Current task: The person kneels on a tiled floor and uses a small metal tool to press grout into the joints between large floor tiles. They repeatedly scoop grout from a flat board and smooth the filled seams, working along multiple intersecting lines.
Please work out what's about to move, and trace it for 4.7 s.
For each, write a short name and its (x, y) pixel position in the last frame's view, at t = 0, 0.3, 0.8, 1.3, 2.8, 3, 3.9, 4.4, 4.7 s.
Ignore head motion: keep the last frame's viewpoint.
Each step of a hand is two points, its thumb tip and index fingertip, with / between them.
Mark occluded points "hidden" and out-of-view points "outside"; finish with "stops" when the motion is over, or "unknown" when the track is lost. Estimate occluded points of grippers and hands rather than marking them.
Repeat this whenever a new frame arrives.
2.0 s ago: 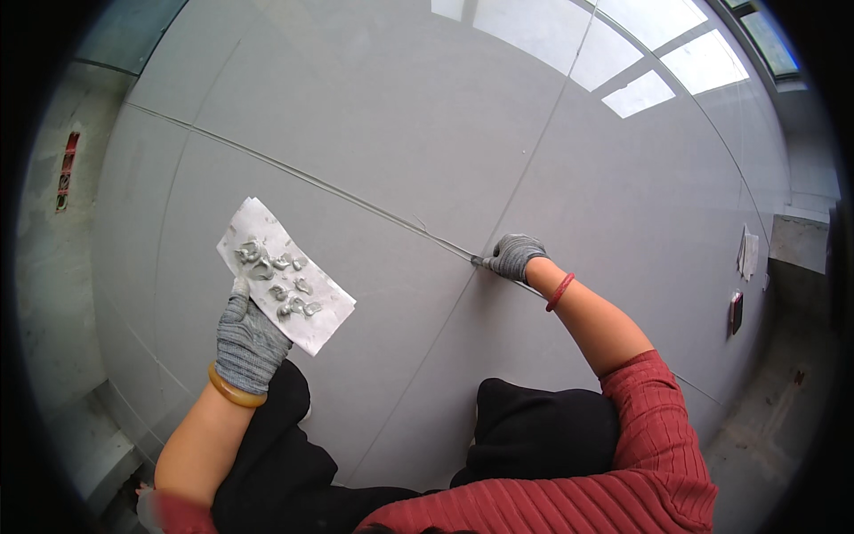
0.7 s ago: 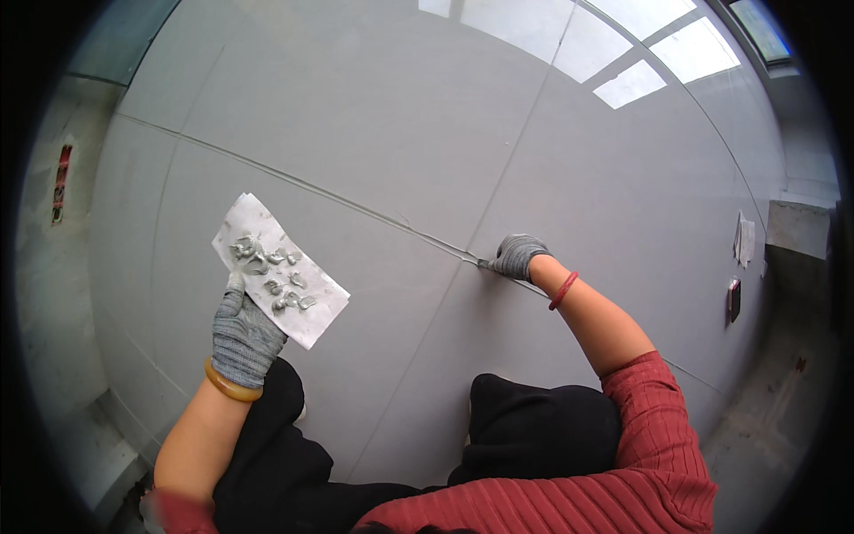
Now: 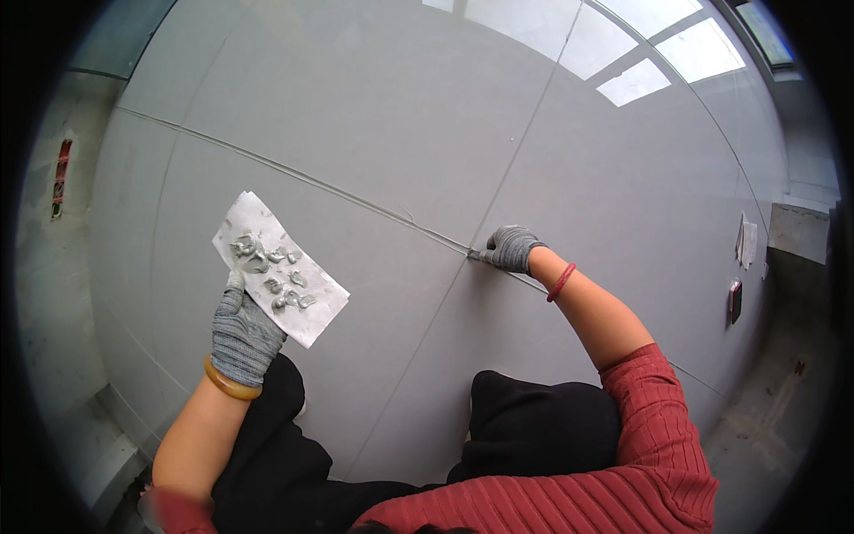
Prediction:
small flat metal grout tool: (478, 255) (478, 256) (479, 258) (497, 271) (500, 233) (499, 233) (496, 233) stops
right hand: (474, 254)/(498, 259) (472, 255)/(496, 259) (477, 257)/(501, 262) (497, 272)/(516, 274) (503, 234)/(524, 242) (499, 233)/(521, 242) (495, 233)/(515, 242) stops

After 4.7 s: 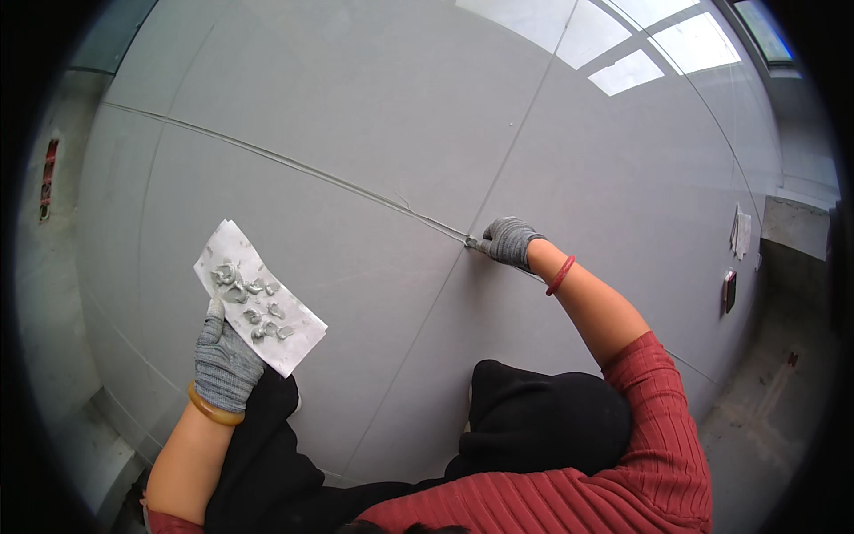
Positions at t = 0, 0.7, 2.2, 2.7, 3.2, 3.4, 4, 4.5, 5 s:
small flat metal grout tool: (475, 243) (501, 268) (478, 239) (480, 241) (481, 243) (484, 246) (533, 304) (568, 326) (596, 359)
right hand: (475, 244)/(494, 252) (502, 267)/(522, 273) (481, 238)/(504, 243) (479, 240)/(504, 246) (479, 242)/(507, 249) (482, 246)/(507, 253) (536, 305)/(551, 309) (568, 328)/(583, 334) (604, 356)/(607, 357)

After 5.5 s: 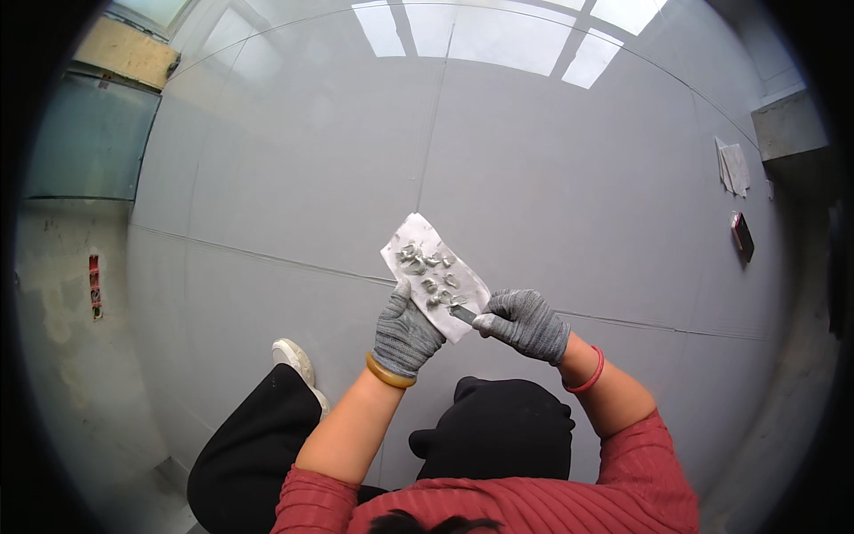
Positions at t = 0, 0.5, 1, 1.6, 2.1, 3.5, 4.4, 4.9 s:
white paper with gray grout blobs: (434, 275) (426, 262) (413, 206) (295, 121) (299, 124) (312, 120) (340, 128) (404, 185)
small flat metal grout tool: (467, 316) (519, 312) (465, 326) (416, 337) (421, 338) (428, 350) (397, 485) (466, 282)
left hand: (401, 278)/(433, 255) (396, 266)/(426, 246) (390, 211)/(425, 190) (259, 129)/(289, 111) (265, 131)/(294, 114) (277, 127)/(306, 106) (305, 136)/(340, 119) (360, 164)/(409, 162)
right hand: (476, 321)/(487, 328) (517, 315)/(538, 324) (457, 250)/(459, 250) (410, 326)/(416, 353) (417, 329)/(415, 349) (425, 333)/(424, 355) (392, 476)/(395, 485) (459, 296)/(474, 329)

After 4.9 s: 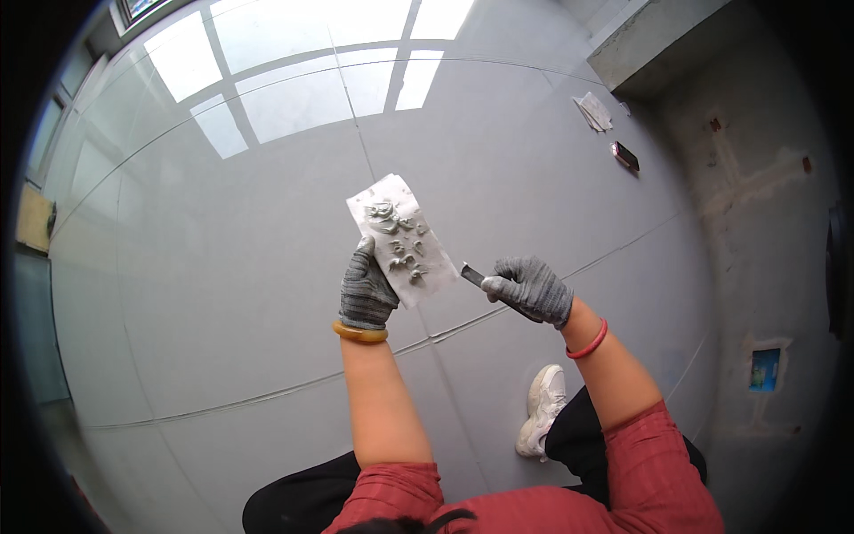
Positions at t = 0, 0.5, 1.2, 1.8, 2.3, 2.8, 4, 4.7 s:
white paper with gray grout blobs: (400, 239) (399, 238) (380, 237) (330, 235) (286, 235) hidden (288, 242) (291, 248)
small flat metal grout tool: (476, 278) (443, 265) (452, 266) (431, 324) (430, 329) (432, 333) (416, 253) (375, 76)
left hand: (366, 238)/(391, 221) (367, 244)/(404, 224) (347, 243)/(381, 217) unknown
right hand: (481, 287)/(492, 301) (451, 269)/(463, 281) (470, 278)/(475, 276) (441, 314)/(442, 309) (438, 320)/(440, 316) (442, 322)/(442, 320) (429, 233)/(421, 233) (382, 75)/(390, 80)

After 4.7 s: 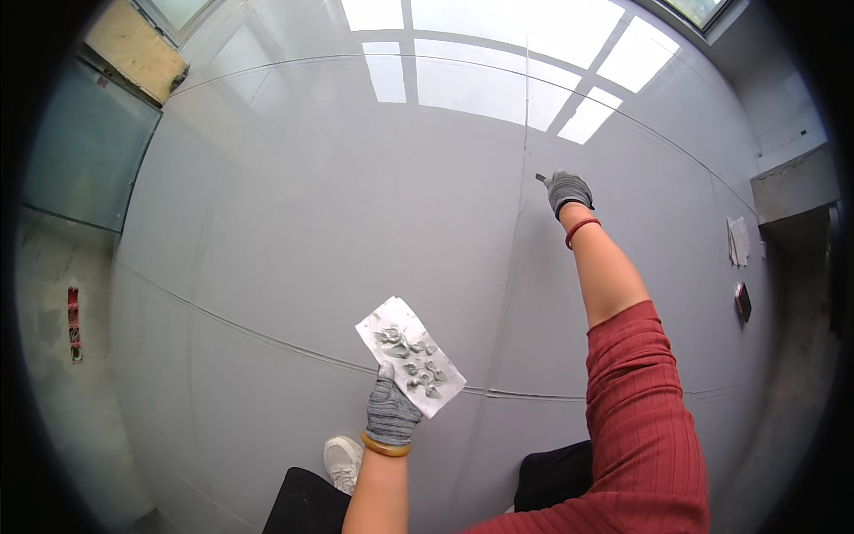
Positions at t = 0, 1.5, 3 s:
white paper with gray grout blobs: (411, 356) (432, 365) (447, 391)
small flat metal grout tool: (543, 179) (500, 391) (485, 417)
left hand: (384, 363)/(403, 343) (394, 370)/(426, 336) (448, 440)/(443, 374)
right hand: (550, 183)/(555, 189) (505, 403)/(502, 408) (495, 383)/(471, 376)

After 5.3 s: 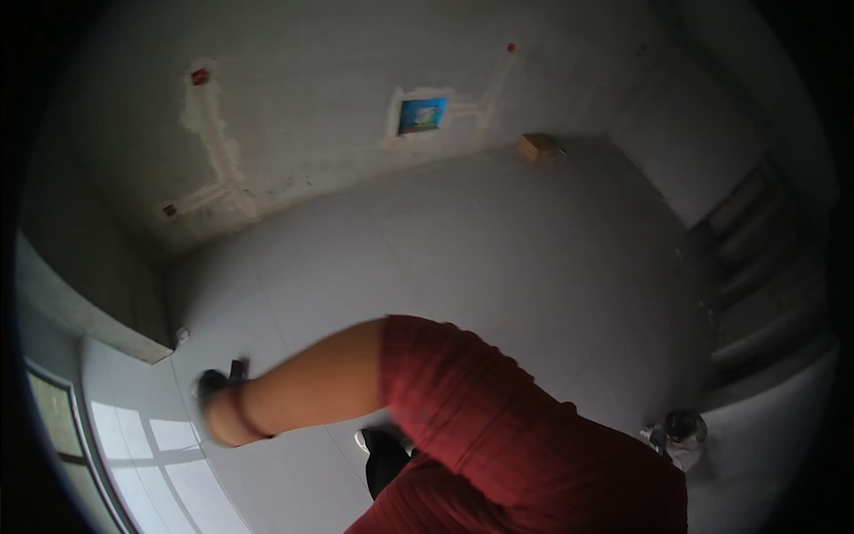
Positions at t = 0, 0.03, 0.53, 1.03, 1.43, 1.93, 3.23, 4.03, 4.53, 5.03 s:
white paper with gray grout blobs: hidden hidden hidden (396, 364) (368, 337) (360, 353) (385, 411) stops
small flat metal grout tool: hidden hidden hidden (255, 241) (267, 270) (302, 356) (337, 415) (334, 408) (330, 399) (328, 396)
left hand: (277, 473)/(284, 461) (271, 460)/(278, 450) (239, 379)/(249, 380) (385, 368)/(393, 368) (371, 339)/(377, 339) (364, 357)/(366, 357) (388, 415)/(390, 412) stops
right hand: (298, 408)/(289, 404) (262, 402)/(254, 397) (155, 123)/(164, 116) (252, 235)/(257, 230) (265, 268)/(269, 261) (302, 358)/(296, 345) (337, 414)/(331, 408) (336, 408)/(328, 401) (330, 400)/(324, 393) (328, 397)/(321, 391)

